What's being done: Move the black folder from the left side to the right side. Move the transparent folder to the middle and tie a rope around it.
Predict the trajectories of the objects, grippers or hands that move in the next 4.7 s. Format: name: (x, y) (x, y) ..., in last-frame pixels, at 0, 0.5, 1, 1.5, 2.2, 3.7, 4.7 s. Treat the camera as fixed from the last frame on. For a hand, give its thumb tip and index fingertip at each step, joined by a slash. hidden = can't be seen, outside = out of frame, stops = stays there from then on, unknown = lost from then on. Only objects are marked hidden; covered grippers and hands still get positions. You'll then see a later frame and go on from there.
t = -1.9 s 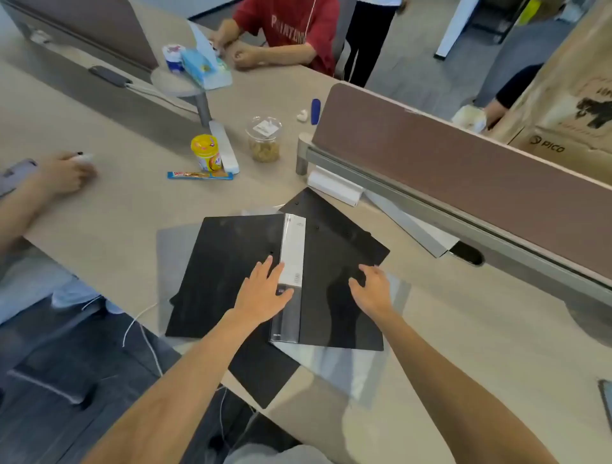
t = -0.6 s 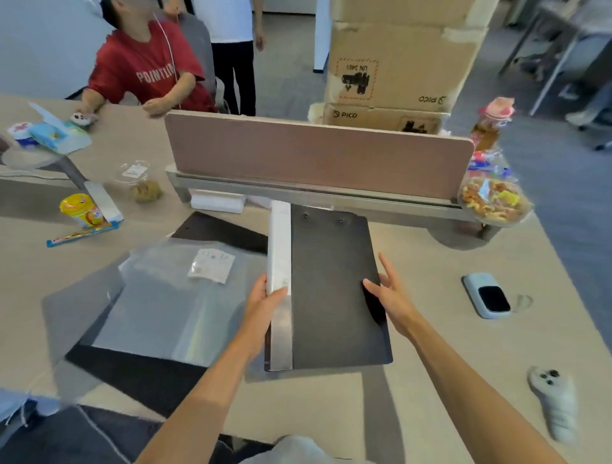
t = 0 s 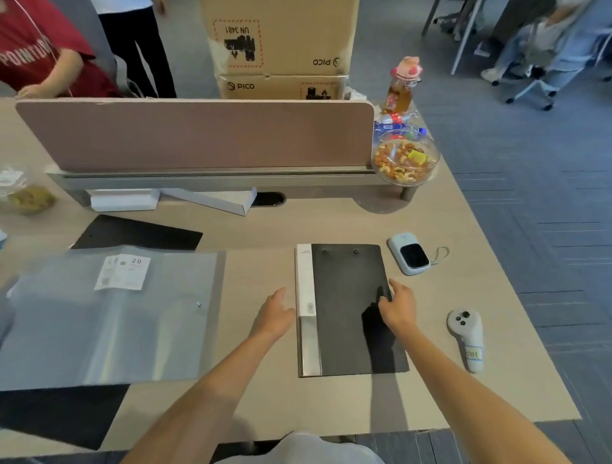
transparent folder with string clasp: (110, 318) (110, 318) (38, 318) (15, 305) (61, 221) (173, 325) (174, 323)
left hand: (290, 313)/(289, 289) (161, 339)/(161, 319) (111, 379)/(106, 318) (92, 344)/(96, 305) (74, 246)/(80, 235) (233, 353)/(227, 310) (231, 354)/(221, 306)
right hand: (383, 299)/(384, 284) (223, 298)/(229, 298) (193, 298)/(200, 292) (193, 279)/(196, 291) (197, 223)/(198, 206) (265, 326)/(264, 330) (235, 325)/(238, 325)

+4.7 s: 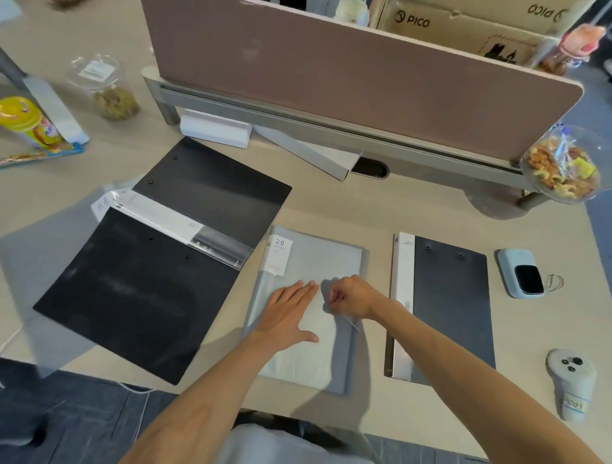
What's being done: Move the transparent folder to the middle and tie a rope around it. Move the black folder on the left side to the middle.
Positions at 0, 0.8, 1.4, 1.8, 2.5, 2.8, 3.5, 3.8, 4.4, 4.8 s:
transparent folder with string clasp: (306, 308) (306, 309) (306, 308) (306, 309) (309, 311) (319, 307) (446, 319) (447, 320) (440, 304) (440, 304)
left hand: (320, 334)/(314, 280) (320, 331)/(315, 283) (322, 331)/(315, 283) (321, 330)/(315, 283) (279, 312)/(258, 289) (279, 289)/(271, 278) (405, 300)/(393, 285) (396, 300)/(385, 281) (254, 291)/(249, 275) (197, 280)/(194, 248)
right hand: (330, 307)/(333, 307) (352, 328)/(340, 311) (354, 305)/(355, 308) (359, 316)/(354, 313) (368, 306)/(357, 296) (374, 293)/(373, 287) (496, 311)/(491, 305) (483, 299)/(478, 297) (312, 269)/(306, 260) (251, 254)/(255, 252)

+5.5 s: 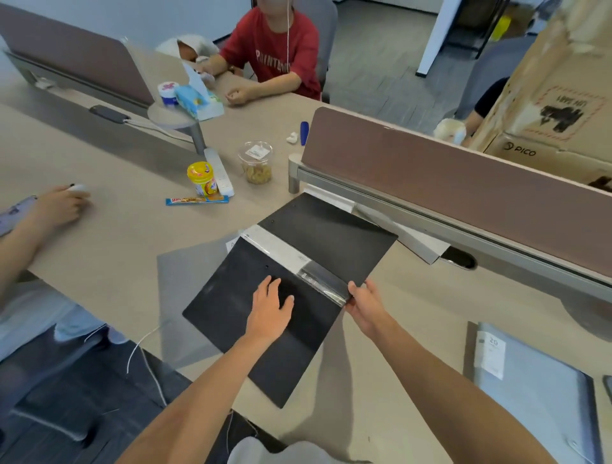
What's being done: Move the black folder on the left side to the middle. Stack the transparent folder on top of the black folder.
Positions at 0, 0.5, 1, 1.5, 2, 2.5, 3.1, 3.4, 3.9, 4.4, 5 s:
black folder with white spine label: (292, 277) (348, 250) (398, 302) (389, 357) (406, 360) (406, 360) (406, 360) (406, 360) (336, 396) hidden hidden
transparent folder with string clasp: (537, 402) (537, 402) (537, 402) (537, 402) (537, 402) (552, 440) (477, 397) (407, 365) (401, 361) (499, 407) (504, 397)
left hand: (290, 293)/(278, 277) (354, 284)/(311, 267) (360, 299)/(349, 285) (353, 324)/(353, 303) (448, 372)/(444, 356) (520, 414)/(481, 383) (453, 373)/(444, 364) (382, 344)/(378, 337) (371, 347)/(367, 341) (463, 387)/(453, 377) (463, 370)/(434, 342)
right hand: (349, 286)/(348, 276) (397, 319)/(391, 302) (460, 326)/(463, 321) (439, 355)/(439, 350) (544, 405)/(539, 399) (604, 454)/(598, 462) (523, 395)/(527, 390) (451, 360)/(455, 353) (444, 369)/(449, 371) (545, 418)/(547, 424) (539, 393)/(537, 384)

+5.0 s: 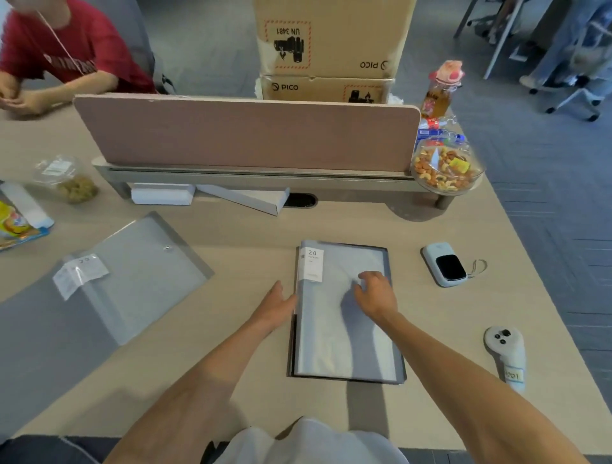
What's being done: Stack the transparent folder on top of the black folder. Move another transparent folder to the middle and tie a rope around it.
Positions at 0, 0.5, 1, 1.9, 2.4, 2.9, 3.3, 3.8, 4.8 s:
transparent folder with string clasp: (94, 308) (94, 308) (95, 308) (120, 260) (182, 230) (176, 304) (157, 316) (161, 316) (166, 317)
left hand: (297, 294)/(279, 281) (150, 332)/(139, 306) (115, 337)/(124, 305) (115, 289)/(94, 283) (159, 258)/(155, 243) (136, 327)/(127, 311) (154, 326)/(155, 297) (163, 330)/(155, 293) (164, 327)/(156, 292)
right hand: (358, 284)/(361, 278) (214, 290)/(219, 280) (185, 286)/(187, 296) (202, 241)/(198, 225) (245, 239)/(260, 233) (236, 278)/(230, 285) (203, 314)/(208, 317) (174, 314)/(174, 315) (196, 322)/(193, 316)

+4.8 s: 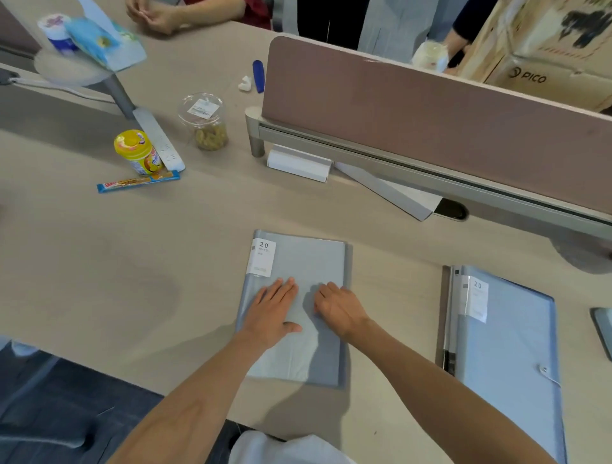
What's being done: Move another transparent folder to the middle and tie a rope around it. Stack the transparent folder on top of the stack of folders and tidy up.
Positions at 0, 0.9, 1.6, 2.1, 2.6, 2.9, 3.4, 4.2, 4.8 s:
transparent folder with string clasp: (510, 356) (510, 356) (510, 356) (510, 356) (510, 356) (510, 356) (510, 356) (596, 233) (586, 258)
transparent folder with string clasp: (295, 306) (294, 306) (292, 308) (296, 309) (374, 313) (480, 339) (516, 374) (549, 325) (560, 314)
left hand: (301, 322)/(294, 279) (302, 322)/(294, 279) (269, 310)/(255, 276) (267, 307)/(257, 285) (324, 301)/(327, 274) (435, 321)/(444, 294) (509, 366)/(462, 337) (529, 324)/(507, 284) (522, 322)/(507, 264)
right hand: (331, 323)/(331, 318) (335, 314)/(342, 316) (338, 315)/(342, 314) (353, 312)/(352, 302) (430, 308)/(428, 292) (544, 340)/(548, 327) (559, 373)/(563, 387) (603, 325)/(604, 321) (593, 336)/outside

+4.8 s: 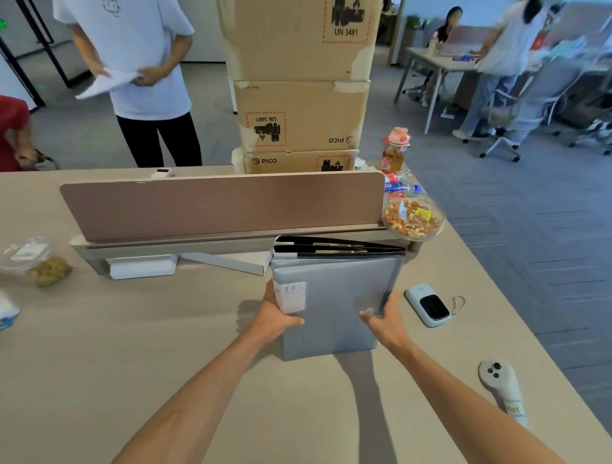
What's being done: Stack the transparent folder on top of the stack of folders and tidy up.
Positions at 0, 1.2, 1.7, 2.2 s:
transparent folder with string clasp: (333, 308) (379, 334) (381, 328) (383, 328)
left hand: (306, 326)/(286, 286) (365, 329)/(336, 324) (366, 321)/(336, 316) (360, 322)/(334, 316)
right hand: (360, 315)/(377, 292) (412, 337)/(419, 333) (412, 331)/(421, 332) (427, 328)/(424, 331)

